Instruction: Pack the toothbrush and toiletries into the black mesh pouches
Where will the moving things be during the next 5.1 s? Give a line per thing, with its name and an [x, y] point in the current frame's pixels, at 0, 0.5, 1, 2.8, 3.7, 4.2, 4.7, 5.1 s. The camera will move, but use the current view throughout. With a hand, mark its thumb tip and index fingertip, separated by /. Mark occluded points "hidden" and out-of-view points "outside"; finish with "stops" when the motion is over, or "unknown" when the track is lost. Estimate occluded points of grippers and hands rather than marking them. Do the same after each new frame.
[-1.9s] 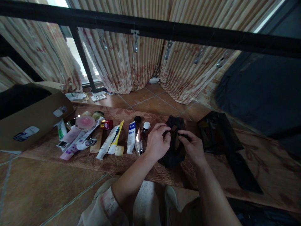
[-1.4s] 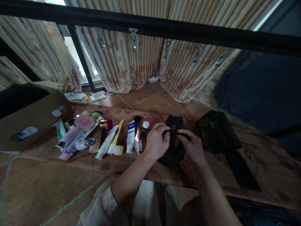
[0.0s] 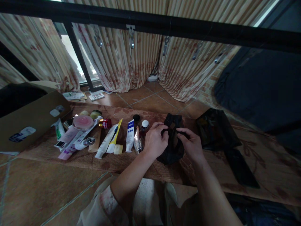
small bottle of red liquid with white cap: [144, 128] [144, 128] [144, 128] hidden [134, 116] [134, 114] [133, 115] [133, 117]
left hand: [166, 132]/[170, 129] [160, 125]/[165, 124] [132, 120]/[132, 121] unknown

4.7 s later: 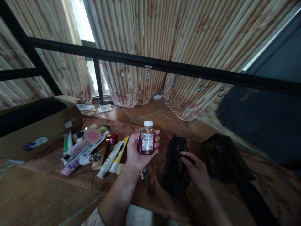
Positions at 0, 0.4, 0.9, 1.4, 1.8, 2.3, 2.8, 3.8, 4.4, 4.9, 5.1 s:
small bottle of red liquid with white cap: [147, 139] [147, 141] [151, 142] [152, 142] [154, 143] [148, 137] [148, 138] [144, 136] [152, 141] [156, 140] [155, 139]
left hand: [141, 133]/[158, 132] [140, 131]/[159, 134] [143, 133]/[158, 134] [145, 134]/[158, 135] [148, 136]/[159, 135] [141, 129]/[153, 129] [146, 133]/[151, 135] [149, 139]/[149, 130] [165, 149]/[162, 141] [167, 148]/[163, 142] [166, 146]/[162, 142]

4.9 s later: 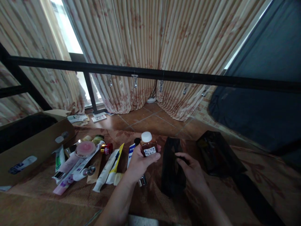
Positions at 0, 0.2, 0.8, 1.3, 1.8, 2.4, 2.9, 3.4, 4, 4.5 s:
left hand: [160, 152]/[156, 146] [159, 150]/[156, 146] [159, 150]/[156, 146] [159, 150]/[155, 146] [152, 145]/[150, 143] [156, 149]/[154, 144] [156, 147]/[154, 144] [157, 155]/[155, 148] [158, 150]/[155, 146] [158, 150]/[155, 146]

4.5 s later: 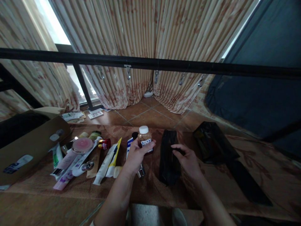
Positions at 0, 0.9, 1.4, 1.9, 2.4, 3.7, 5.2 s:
left hand: [155, 142]/[152, 139] [151, 142]/[147, 138] [142, 138]/[147, 138] [141, 135]/[146, 133] [148, 137]/[142, 132] [146, 138]/[142, 135] [148, 139]/[144, 135]

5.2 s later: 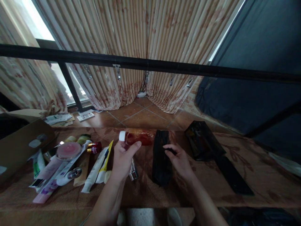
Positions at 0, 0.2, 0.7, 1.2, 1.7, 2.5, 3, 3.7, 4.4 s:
small bottle of red liquid with white cap: [138, 137] [138, 137] [137, 136] [126, 145] [130, 146] [131, 142] [133, 143] [136, 140] [136, 142]
left hand: [139, 141]/[136, 137] [140, 140]/[136, 137] [140, 140]/[135, 135] [119, 135]/[128, 132] [125, 136]/[134, 136] [128, 137]/[130, 135] [133, 139]/[133, 132] [140, 144]/[132, 134] [133, 137]/[135, 135]

